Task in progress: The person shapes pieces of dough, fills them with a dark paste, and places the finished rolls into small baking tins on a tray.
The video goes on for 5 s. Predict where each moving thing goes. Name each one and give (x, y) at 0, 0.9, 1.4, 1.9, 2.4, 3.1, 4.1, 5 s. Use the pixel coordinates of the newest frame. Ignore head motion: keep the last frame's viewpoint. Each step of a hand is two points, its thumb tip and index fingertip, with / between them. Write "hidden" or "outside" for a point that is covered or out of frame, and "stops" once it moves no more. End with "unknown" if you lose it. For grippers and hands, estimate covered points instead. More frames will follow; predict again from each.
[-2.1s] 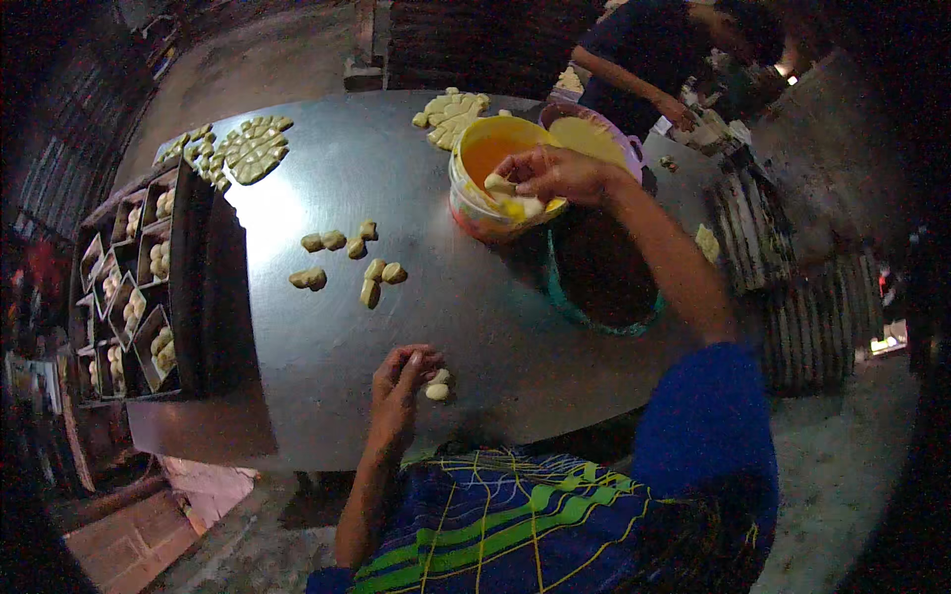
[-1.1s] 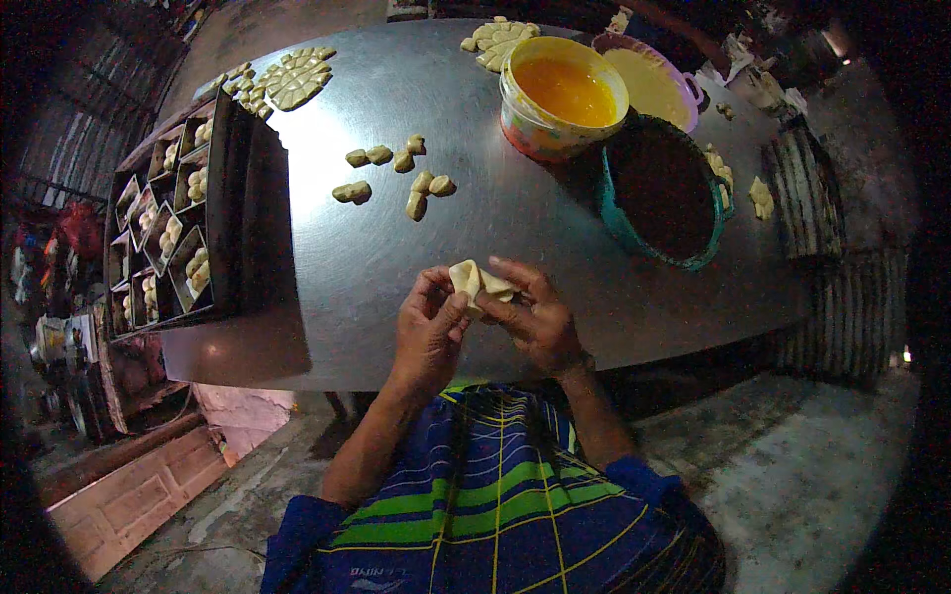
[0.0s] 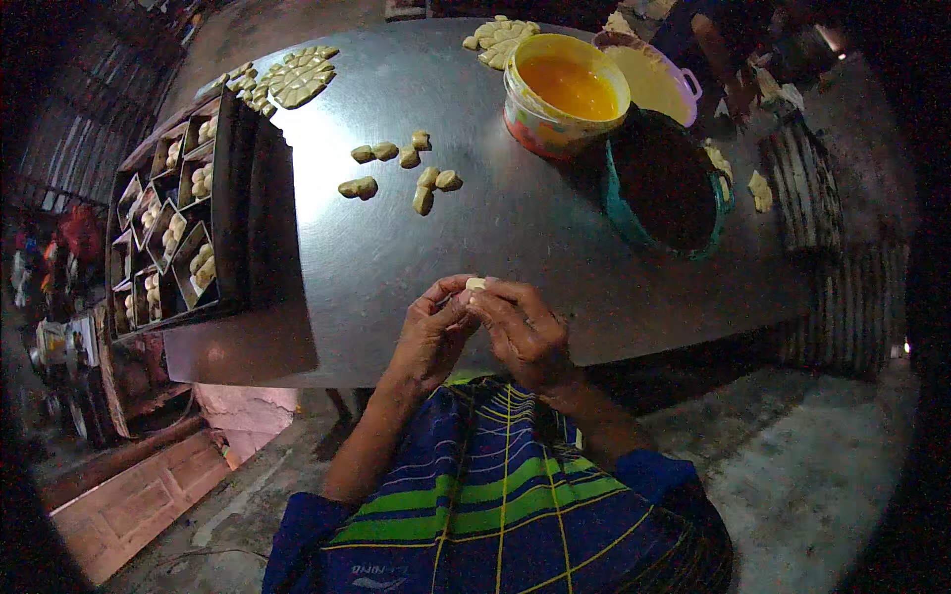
dough piece with orange filling: (475, 287) (496, 306) (500, 342) (495, 335) (508, 284) hidden hidden (513, 284)
dough piece with dark filling: (423, 200) (423, 200) (423, 200) (423, 200) (419, 197) (486, 269) (664, 211) (603, 260)
left hand: (463, 296)/(470, 283) (488, 305)/(494, 298) (487, 346)/(486, 337) (496, 337)/(491, 287) (420, 202)/(403, 194) (464, 275)/(458, 260) (541, 292)/(544, 292) (564, 278)/(580, 277)
right hand: (483, 315)/(479, 292) (502, 306)/(496, 292) (499, 346)/(499, 342) (500, 338)/(500, 311) (510, 298)/(507, 284) (482, 270)/(477, 262) (668, 228)/(659, 207) (603, 271)/(591, 230)

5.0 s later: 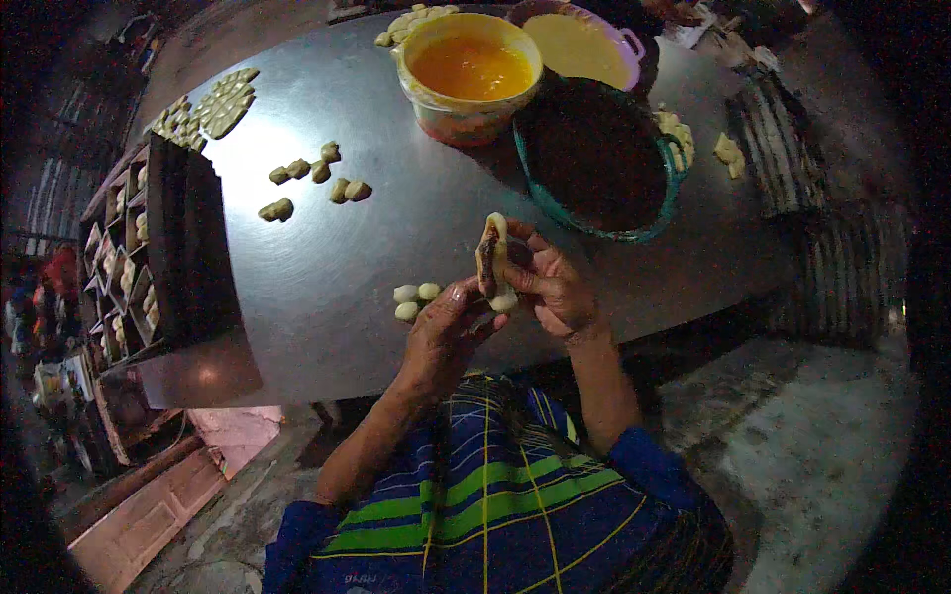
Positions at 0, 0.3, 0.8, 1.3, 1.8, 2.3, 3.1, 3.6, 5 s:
dough piece with orange filling: (429, 291) (429, 291) (429, 291) (429, 291) (429, 291) (429, 291) (429, 291) (429, 291) (84, 307)
dough piece with dark filling: (495, 263) (450, 282) (381, 311) (364, 324) (377, 316) (393, 325) (420, 361) (434, 307) hidden
round dough ball: (406, 294) (406, 294) (406, 294) (406, 294) (406, 294) (406, 294) (406, 294) (406, 294) (84, 309)
round dough ball: (406, 310) (406, 310) (406, 310) (406, 310) (406, 310) (406, 310) (406, 310) (406, 310) (88, 310)
left hand: (460, 285)/(488, 279) (408, 292)/(426, 290) (389, 320)/(389, 307) (365, 298)/(384, 297) (381, 316)/(383, 292) (391, 317)/(398, 306) (426, 365)/(419, 318) (298, 325)/(291, 307) (302, 343)/(282, 334)
right hand: (507, 272)/(495, 225) (479, 286)/(481, 241) (432, 324)/(414, 315) (402, 319)/(381, 304) (401, 306)/(401, 290) (401, 329)/(400, 306) (437, 358)/(435, 340) (443, 321)/(436, 303) (94, 308)/(90, 290)

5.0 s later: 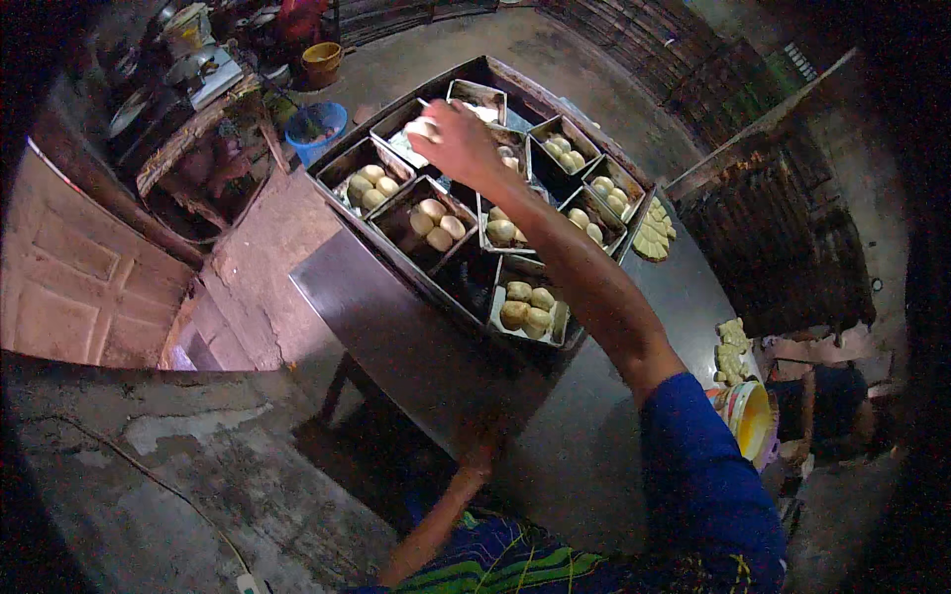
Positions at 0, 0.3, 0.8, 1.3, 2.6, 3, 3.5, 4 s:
dough piece with orange filling: (422, 129) (427, 137) (435, 149) (435, 149) hidden hidden hidden hidden
round dough ball: (415, 137) (389, 139) (413, 149) (413, 149) hidden hidden hidden hidden
dough piece with dark filling: (625, 371) (625, 371) (625, 371) (631, 397) hidden (705, 538) (702, 521) (704, 528)
left hand: (505, 438)/(498, 415) (499, 443)/(490, 419) (460, 438)/(449, 422) (600, 389)/(599, 378) (667, 552)/(676, 542) (676, 520)/(670, 521) (640, 507)/(636, 509) (637, 515)/(633, 516)
right hand: (411, 143)/(429, 123) (382, 146)/(396, 124) (649, 336)/(651, 328) (619, 396)/(620, 386) (658, 543)/(648, 528) (691, 542)/(695, 528) (696, 527)/(693, 514) (694, 530)/(695, 521)

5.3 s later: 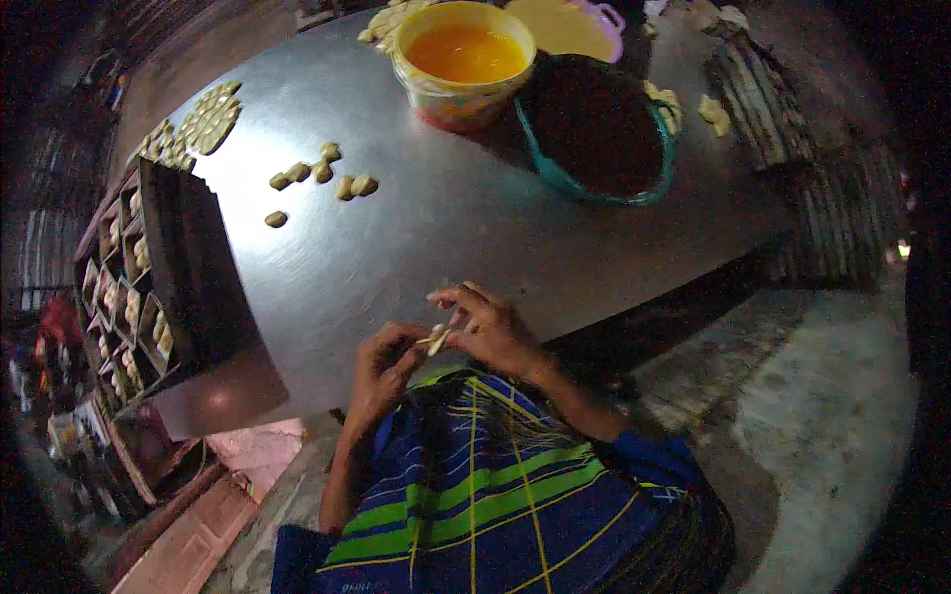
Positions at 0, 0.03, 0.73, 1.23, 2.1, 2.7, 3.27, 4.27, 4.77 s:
dough piece with dark filling: (437, 339) (439, 339) (425, 301) (416, 296) (427, 315) (459, 283) hidden (466, 276) (466, 276)
dough piece with cream filling: (275, 218) (275, 218) (275, 218) (275, 218) (275, 218) (275, 218) (383, 248) (588, 153) (522, 52)
left hand: (422, 346)/(425, 338) (425, 346)/(429, 338) (421, 313)/(421, 294) (409, 297)/(415, 285) (428, 317)/(410, 285) (280, 221)/(269, 206) (369, 252)/(374, 248) (538, 260)/(535, 238) (374, 304)/(381, 303)
right hand: (444, 333)/(439, 311) (448, 335)/(442, 316) (441, 315)/(429, 299) (432, 313)/(419, 300) (443, 309)/(438, 295) (469, 297)/(466, 282) (408, 250)/(405, 232) (596, 157)/(585, 138) (518, 48)/(513, 48)

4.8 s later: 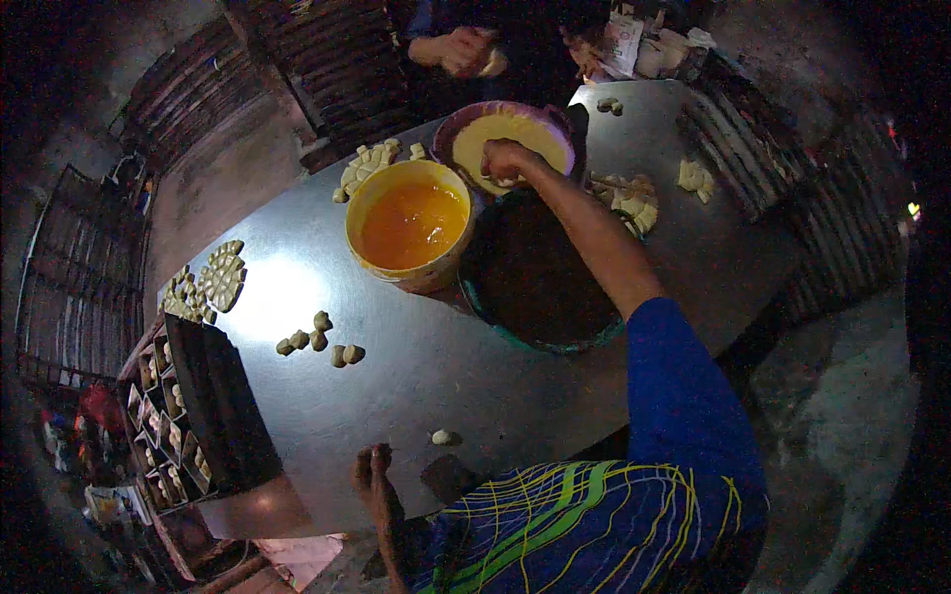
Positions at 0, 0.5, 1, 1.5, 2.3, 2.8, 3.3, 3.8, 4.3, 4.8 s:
dough piece with cream filling: (501, 180) (503, 217) (506, 294) (426, 442) (377, 488) (359, 463) (374, 463) (390, 466) (404, 462) (451, 456)
left hand: (375, 451)/(383, 449) (385, 440)/(392, 438) (445, 415)/(463, 406) (432, 441)/(441, 431) (389, 469)/(397, 457) (377, 451)/(386, 438) (392, 453)/(395, 436) (404, 459)/(412, 446) (420, 450)/(409, 426) (392, 416)/(388, 401)
right hand: (498, 174)/(494, 174) (512, 171)/(502, 170) (519, 284)/(506, 254) (462, 430)/(459, 388) (421, 464)/(408, 453) (394, 469)/(382, 453) (407, 457)/(404, 443) (409, 455)/(409, 439) (432, 447)/(436, 435) (468, 451)/(460, 436)

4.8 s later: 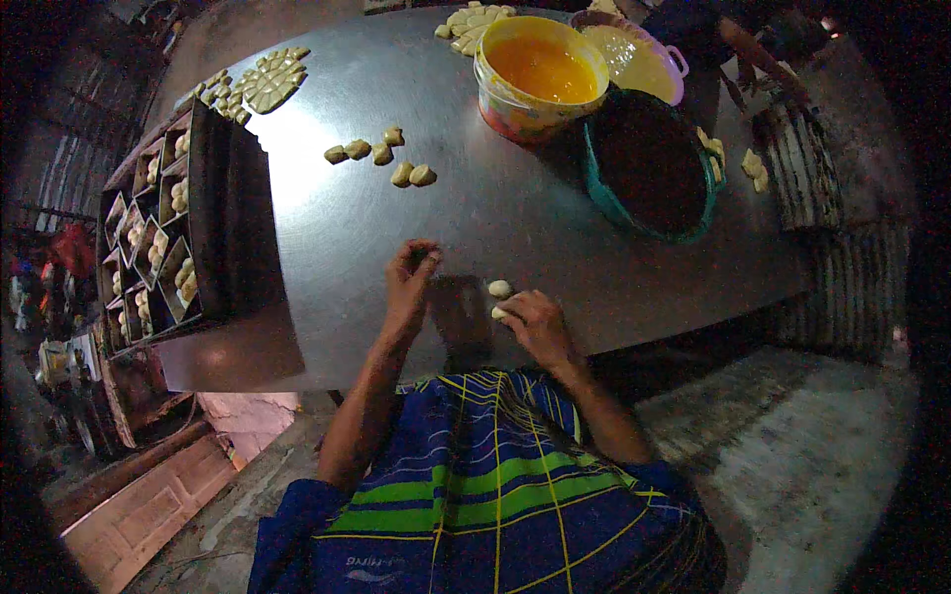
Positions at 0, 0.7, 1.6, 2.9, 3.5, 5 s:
dough piece with orange filling: (401, 174) (408, 183) hidden (572, 104) (474, 210) (444, 281)
left hand: (439, 258)/(435, 242) (407, 186)/(406, 179) (549, 297)/(539, 268) (383, 277)/(393, 277) (459, 249)/(482, 237) (435, 282)/(441, 271)
right hand: (507, 317)/(505, 298) (471, 259)/(473, 241) (525, 307)/(501, 294) (586, 103)/(570, 108) (498, 231)/(477, 167) (457, 306)/(447, 282)

